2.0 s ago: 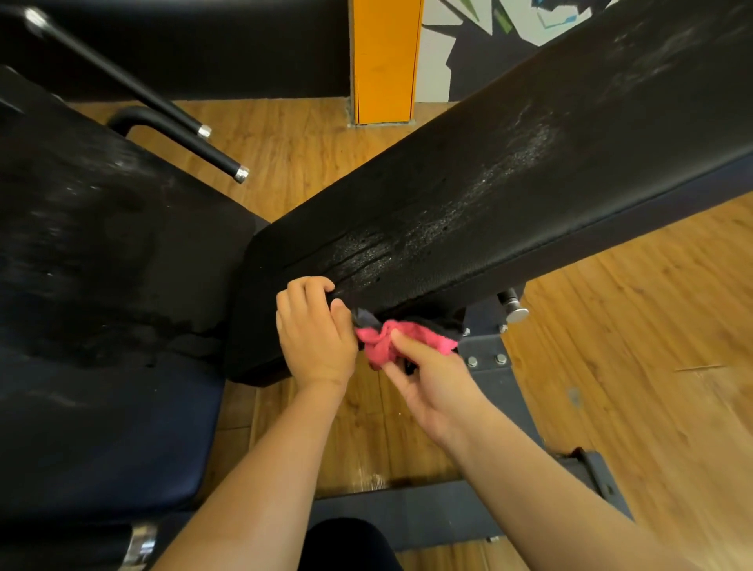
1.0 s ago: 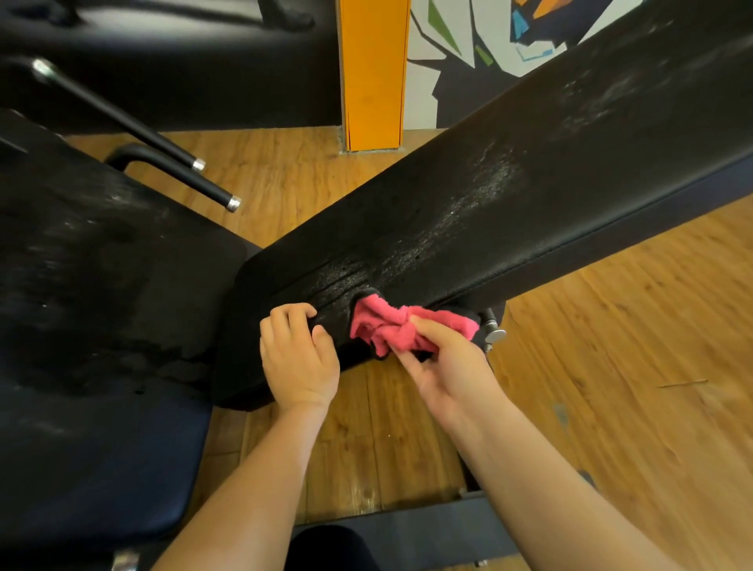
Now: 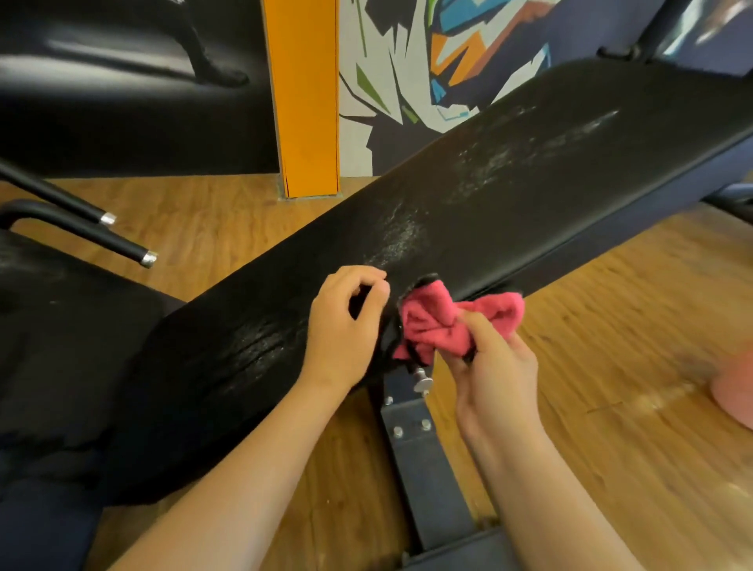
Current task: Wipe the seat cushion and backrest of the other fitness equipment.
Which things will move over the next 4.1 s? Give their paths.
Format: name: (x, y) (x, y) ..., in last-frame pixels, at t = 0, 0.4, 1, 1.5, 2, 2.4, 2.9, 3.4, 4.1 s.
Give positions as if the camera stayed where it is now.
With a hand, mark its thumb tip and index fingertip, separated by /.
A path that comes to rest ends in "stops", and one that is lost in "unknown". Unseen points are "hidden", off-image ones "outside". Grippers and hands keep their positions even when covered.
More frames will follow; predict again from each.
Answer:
pink cleaning cloth with black trim: (449, 319) (468, 316) (534, 290) (562, 285) (574, 283) (532, 293) (574, 261) (594, 255) (669, 207)
left hand: (381, 281)/(390, 283) (398, 302)/(391, 292) (399, 301)/(392, 295) (400, 302)/(392, 295) (397, 303)/(390, 296) (397, 303)/(388, 294) (397, 302)/(389, 294) (400, 302)/(387, 294) (615, 182)/(606, 174)
right hand: (454, 319)/(446, 312) (473, 311)/(472, 306) (532, 285)/(531, 271) (556, 281)/(565, 260) (571, 272)/(588, 260) (529, 291)/(542, 274) (578, 253)/(584, 241) (606, 267)/(612, 217) (680, 206)/(689, 155)

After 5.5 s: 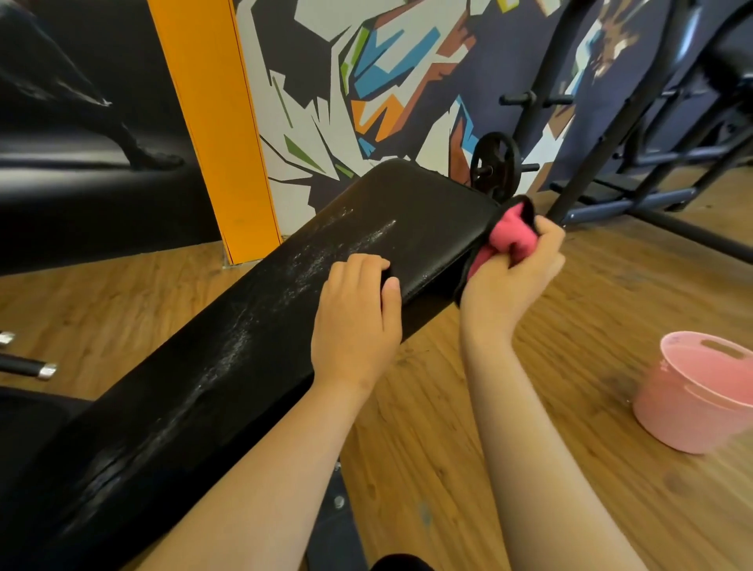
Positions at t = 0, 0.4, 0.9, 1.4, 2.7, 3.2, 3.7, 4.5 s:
pink cleaning cloth with black trim: (504, 241) (497, 255) (462, 212) (443, 213) (441, 217) (441, 214) (444, 210) (452, 193)
left hand: (391, 274)/(387, 266) (388, 273)/(386, 266) (393, 274)/(388, 269) (394, 272)/(389, 269) (392, 273)/(392, 276) (393, 278)/(392, 266) (425, 226)/(424, 219) (445, 233)/(428, 233)
right hand: (504, 261)/(521, 221) (494, 265)/(509, 241) (473, 211)/(464, 185) (453, 200)/(437, 186) (451, 198)/(426, 185) (446, 209)/(431, 197) (453, 205)/(434, 189) (474, 210)/(459, 171)

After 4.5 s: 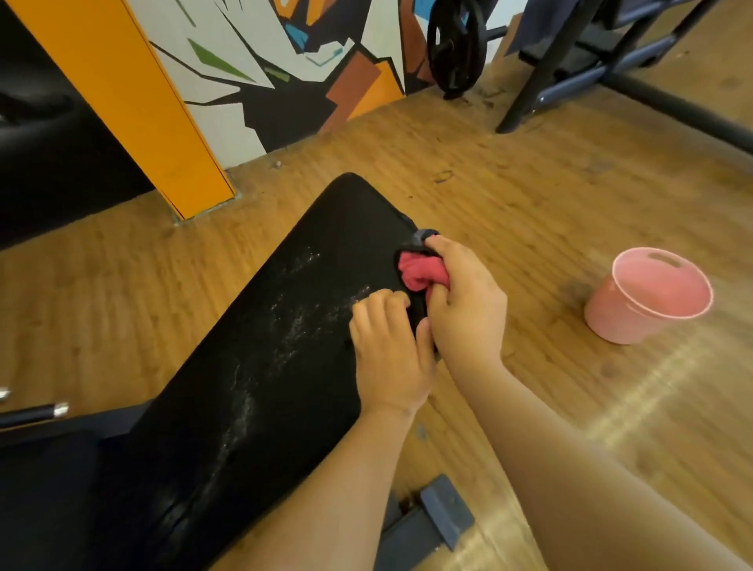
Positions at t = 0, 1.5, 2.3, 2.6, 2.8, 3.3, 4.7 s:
pink cleaning cloth with black trim: (422, 266) (458, 281) (404, 233) (374, 192) (381, 208) (359, 209) (345, 142)
left hand: (421, 315)/(404, 303) (388, 246)/(362, 221) (388, 244)/(361, 209) (387, 247)/(362, 220) (388, 247)/(362, 221) (391, 225)/(346, 213) (354, 130)/(342, 139)
right hand: (446, 285)/(428, 239) (460, 263)/(433, 242) (409, 233)/(388, 194) (379, 189)/(360, 175) (390, 204)/(368, 180) (375, 202)/(337, 189) (376, 188)/(389, 205)

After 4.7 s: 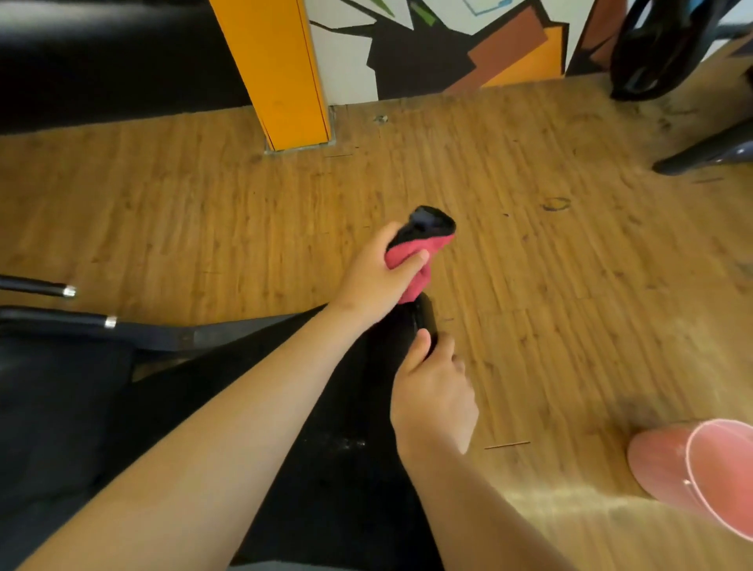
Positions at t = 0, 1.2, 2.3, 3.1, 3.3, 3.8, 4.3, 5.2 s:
pink cleaning cloth with black trim: (416, 250) (392, 263) (385, 280) (376, 284) (343, 294) (338, 296) (378, 330) (402, 330)
left hand: (431, 248)/(417, 238) (384, 251)/(396, 257) (406, 264)/(401, 276) (392, 273)/(400, 277) (359, 284)/(364, 291) (354, 282)/(357, 294) (382, 338)/(393, 313) (393, 344)/(408, 316)
right hand: (425, 331)/(439, 331) (405, 329)/(430, 287) (394, 324)/(422, 281) (393, 325)/(421, 280) (393, 325)/(421, 281) (393, 326)/(422, 283) (412, 318)/(420, 280) (440, 320)/(420, 305)

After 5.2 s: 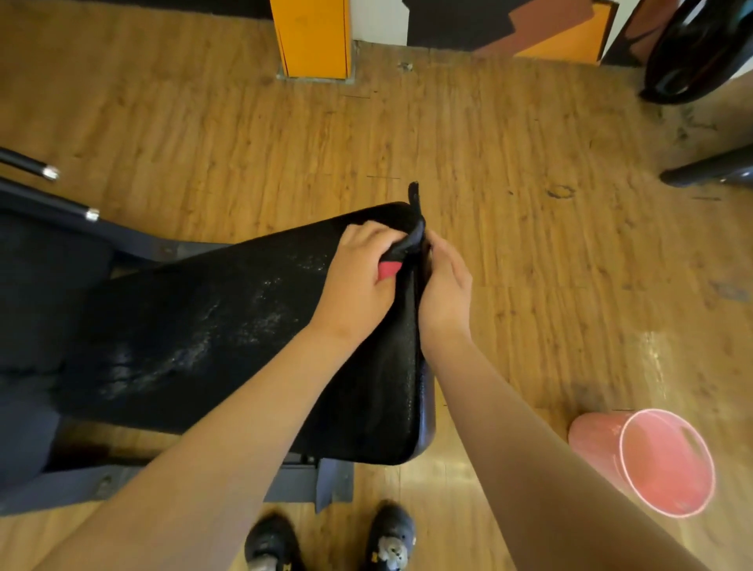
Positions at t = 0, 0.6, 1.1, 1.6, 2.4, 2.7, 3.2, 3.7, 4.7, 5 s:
pink cleaning cloth with black trim: (398, 251) (398, 388) (390, 413) (373, 423) (345, 372) (300, 333) (291, 325) (351, 366) (351, 303) (352, 299)
left hand: (386, 263)/(406, 239) (384, 395)/(409, 374) (378, 420)/(396, 395) (361, 451)/(372, 404) (329, 388)/(343, 353) (292, 347)/(299, 317) (291, 333)/(291, 309) (363, 381)/(364, 352) (346, 318)/(361, 287) (348, 314)/(366, 295)
right hand: (437, 247)/(419, 232) (407, 217)/(413, 217) (398, 222)/(423, 209) stops

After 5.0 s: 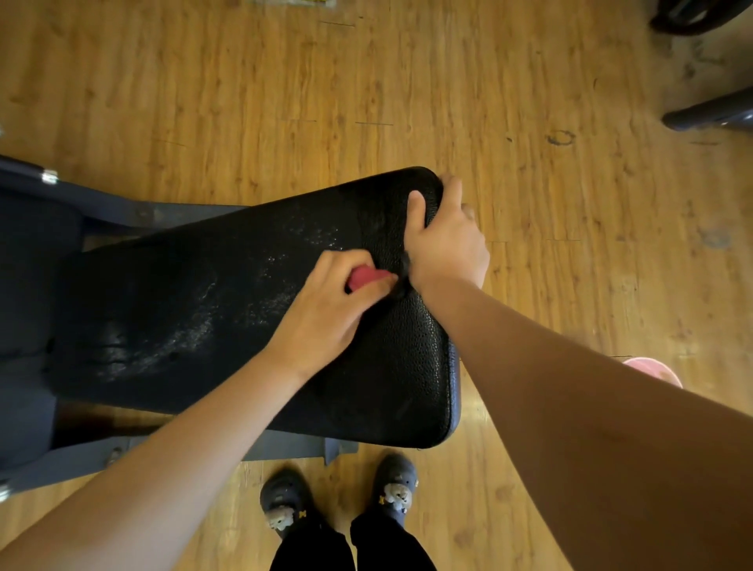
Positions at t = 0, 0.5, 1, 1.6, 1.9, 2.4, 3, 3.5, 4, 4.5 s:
pink cleaning cloth with black trim: (372, 279) (361, 245) (338, 207) (371, 200) (385, 188) (356, 179) (329, 178) (314, 179) (304, 187) (309, 189)
left hand: (368, 296)/(388, 275) (356, 265)/(368, 244) (339, 222)/(333, 203) (364, 206)/(361, 197) (384, 204)/(379, 189) (355, 166)/(362, 157) (330, 169)/(345, 175) (316, 179)/(324, 188) (319, 174)/(324, 193) (308, 192)/(317, 186)

